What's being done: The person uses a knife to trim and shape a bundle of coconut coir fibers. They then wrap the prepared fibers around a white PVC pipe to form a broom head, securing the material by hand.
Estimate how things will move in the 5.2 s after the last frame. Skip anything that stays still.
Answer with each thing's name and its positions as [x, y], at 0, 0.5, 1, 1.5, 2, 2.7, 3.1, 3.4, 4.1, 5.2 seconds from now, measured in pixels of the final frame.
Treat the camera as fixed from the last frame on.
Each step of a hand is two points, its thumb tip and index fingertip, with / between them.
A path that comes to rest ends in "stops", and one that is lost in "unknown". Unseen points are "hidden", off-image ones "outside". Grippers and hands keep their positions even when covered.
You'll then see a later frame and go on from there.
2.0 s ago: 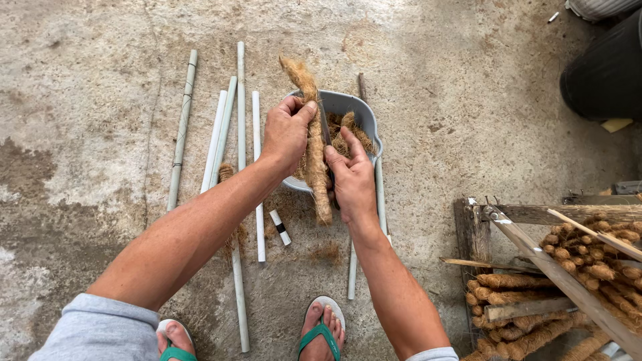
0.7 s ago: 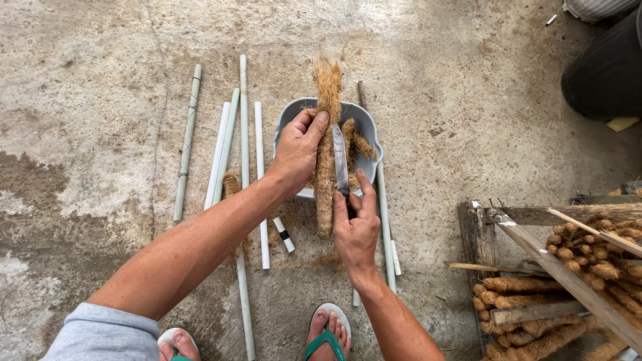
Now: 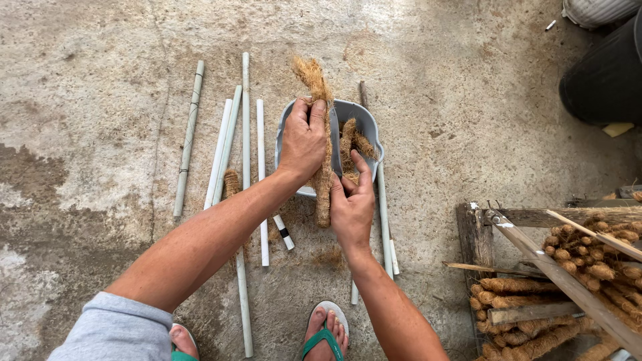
brown coconut coir roll: [326, 140] [325, 143] [324, 138] [321, 139] [325, 141] [323, 135] [328, 141] [328, 152] [321, 160] [333, 142]
knife with black handle: [336, 158] [334, 156] [333, 142] [329, 133] [365, 135] [339, 186] [342, 182] [338, 174] [372, 127] [370, 132]
left hand: [320, 103]/[324, 116] [317, 103]/[320, 115] [317, 101]/[319, 115] [319, 108]/[321, 119] [323, 116]/[333, 122] [318, 106]/[330, 106] [325, 110]/[335, 119] [326, 111]/[329, 126] [317, 130]/[324, 143] [329, 142]/[331, 137]
right hand: [333, 178]/[354, 154] [335, 169]/[352, 146] [330, 163]/[352, 139] [336, 146]/[353, 126] [357, 160]/[367, 143] [333, 207]/[345, 186] [332, 204]/[347, 183] [333, 191]/[345, 171] [354, 148]/[370, 132] [361, 153]/[354, 165]

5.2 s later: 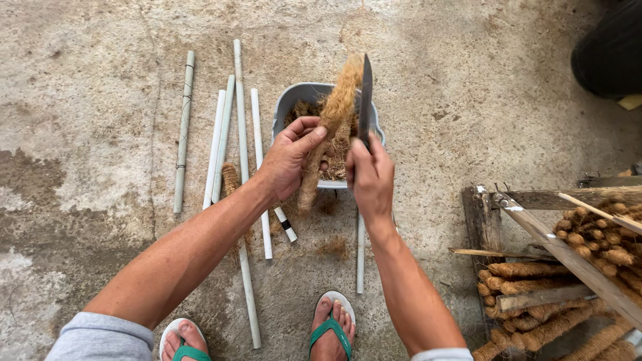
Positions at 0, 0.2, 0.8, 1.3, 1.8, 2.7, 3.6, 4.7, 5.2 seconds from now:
brown coconut coir roll: [326, 130] [326, 116] [324, 112] [324, 131] [326, 134] [321, 136] [318, 129] [316, 118] [336, 131]
knife with black handle: [364, 118] [346, 163] [338, 171] [338, 163] [340, 159] [333, 159] [335, 189] [323, 175] [354, 135]
left hand: [322, 130]/[325, 125] [314, 113]/[321, 112] [316, 115]/[316, 112] [322, 121]/[319, 117] [327, 120]/[326, 121] [322, 114]/[323, 125] [311, 104]/[322, 107] [313, 108]/[308, 118] [335, 137]/[329, 144]
right hand: [356, 141]/[350, 153] [346, 189]/[359, 160] [333, 194]/[347, 169] [333, 188]/[344, 162] [336, 179]/[348, 155] [330, 175]/[339, 153] [332, 215]/[345, 185] [324, 192]/[328, 169] [350, 150]/[355, 134]

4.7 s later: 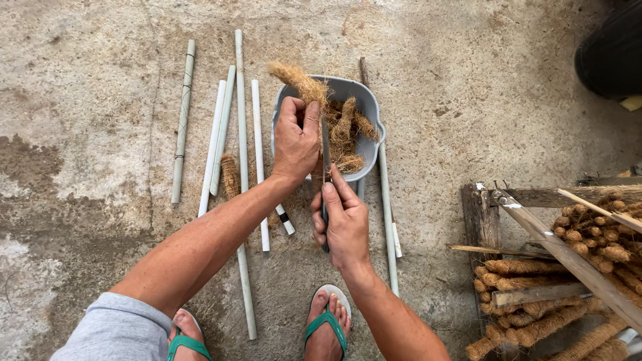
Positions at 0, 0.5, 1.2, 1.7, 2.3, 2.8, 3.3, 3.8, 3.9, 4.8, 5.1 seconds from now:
brown coconut coir roll: [320, 112] [340, 126] [321, 113] [324, 113] [320, 117] [323, 114] [321, 111] [316, 105] [316, 105] [319, 113] [322, 115]
knife with black handle: [326, 170] [357, 130] [334, 174] [332, 171] [329, 174] [329, 170] [328, 171] [323, 161] [321, 160] [327, 150] [330, 155]
left hand: [317, 102]/[311, 112] [339, 132]/[333, 139] [312, 95]/[316, 107] [318, 100]/[318, 108] [312, 101]/[315, 111] [318, 107]/[314, 112] [315, 109]/[311, 113] [313, 108]/[305, 112] [312, 107]/[304, 111] [312, 90]/[308, 98] [316, 96]/[312, 104]
right hand: [327, 187]/[332, 164] [354, 145]/[359, 129] [334, 203]/[344, 175] [333, 197]/[339, 170] [330, 204]/[337, 177] [327, 194]/[334, 169] [328, 198]/[333, 173] [321, 185]/[328, 161] [319, 184]/[327, 158] [321, 177]/[333, 152] [323, 179]/[338, 154]

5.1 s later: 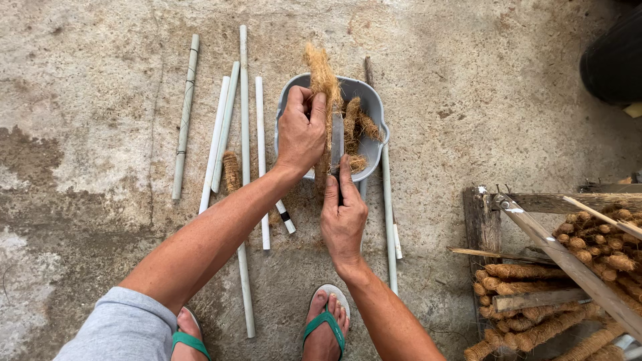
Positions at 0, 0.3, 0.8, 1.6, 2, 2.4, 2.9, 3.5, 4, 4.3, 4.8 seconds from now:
brown coconut coir roll: [328, 114] [327, 110] [341, 140] [341, 135] [331, 116] [328, 115] [333, 125] [342, 118] [331, 128] stops
knife with black handle: [336, 155] [333, 146] [387, 97] [373, 124] [351, 169] [343, 181] [346, 177] stops
left hand: [322, 95]/[319, 104] [324, 101]/[317, 109] [334, 132]/[334, 138] [335, 135]/[338, 134] [322, 118]/[327, 117] [320, 118]/[325, 115] [329, 123]/[331, 125] [334, 116]/[338, 116] [328, 119]/[332, 121] [330, 120]/[328, 129] [326, 120]/[329, 126]
right hand: [328, 179]/[343, 154] [330, 173]/[341, 149] [382, 122]/[393, 98] [348, 149]/[351, 140] [350, 195]/[361, 169] [343, 204]/[353, 179] [342, 199]/[355, 174] [343, 199]/[355, 176] [342, 199]/[352, 177] [346, 199]/[358, 175] [347, 198]/[357, 174]

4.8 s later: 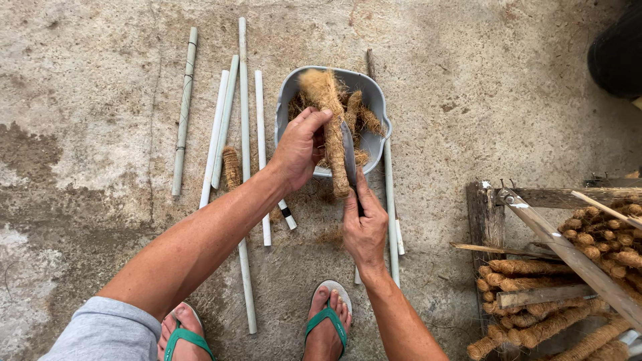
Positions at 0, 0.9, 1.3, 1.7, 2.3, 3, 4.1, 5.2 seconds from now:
brown coconut coir roll: [332, 122] [331, 119] [335, 125] [335, 129] [333, 119] [332, 113] [340, 124] [323, 111]
knife with black handle: [350, 168] [346, 167] [345, 167] [344, 164] [343, 152] [343, 133] [369, 95] [339, 181]
left hand: [328, 112]/[331, 118] [327, 108]/[321, 119] [333, 113]/[326, 123] [333, 107]/[339, 119] [328, 101]/[328, 129] [325, 92]/[327, 118] [337, 118]/[336, 141] [314, 92]/[331, 106]
right hand: [348, 192]/[359, 168] [346, 196]/[351, 171] [344, 191]/[351, 168] [341, 188]/[350, 164] [343, 173]/[344, 153] [343, 158]/[347, 139] [368, 113]/[374, 94] [339, 207]/[349, 183]

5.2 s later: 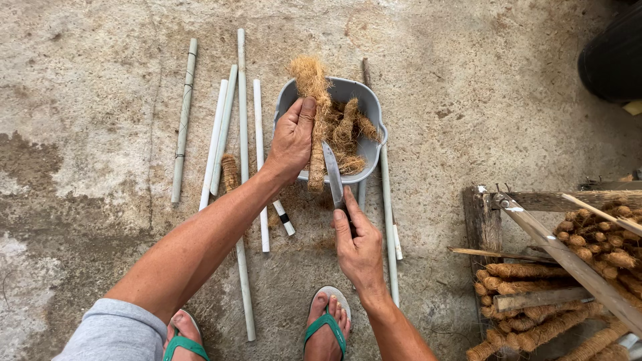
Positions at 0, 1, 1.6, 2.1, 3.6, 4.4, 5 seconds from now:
brown coconut coir roll: [319, 120] [326, 127] [330, 140] [314, 114] [330, 124] stops
knife with black handle: [336, 189] [340, 175] [338, 150] [356, 161] [341, 171] [334, 145] [349, 136]
left hand: [310, 102]/[327, 115] [317, 108]/[329, 120] [324, 123]/[330, 133] [308, 99]/[315, 103] [325, 105]/[323, 116] [321, 101]/[321, 112] [318, 107]/[327, 116]
right hand: [336, 214]/[346, 190] [333, 202]/[346, 178] [340, 181]/[347, 155] [358, 187]/[364, 165] [334, 192]/[348, 168] [341, 163]/[344, 143] [333, 165]/[342, 146]

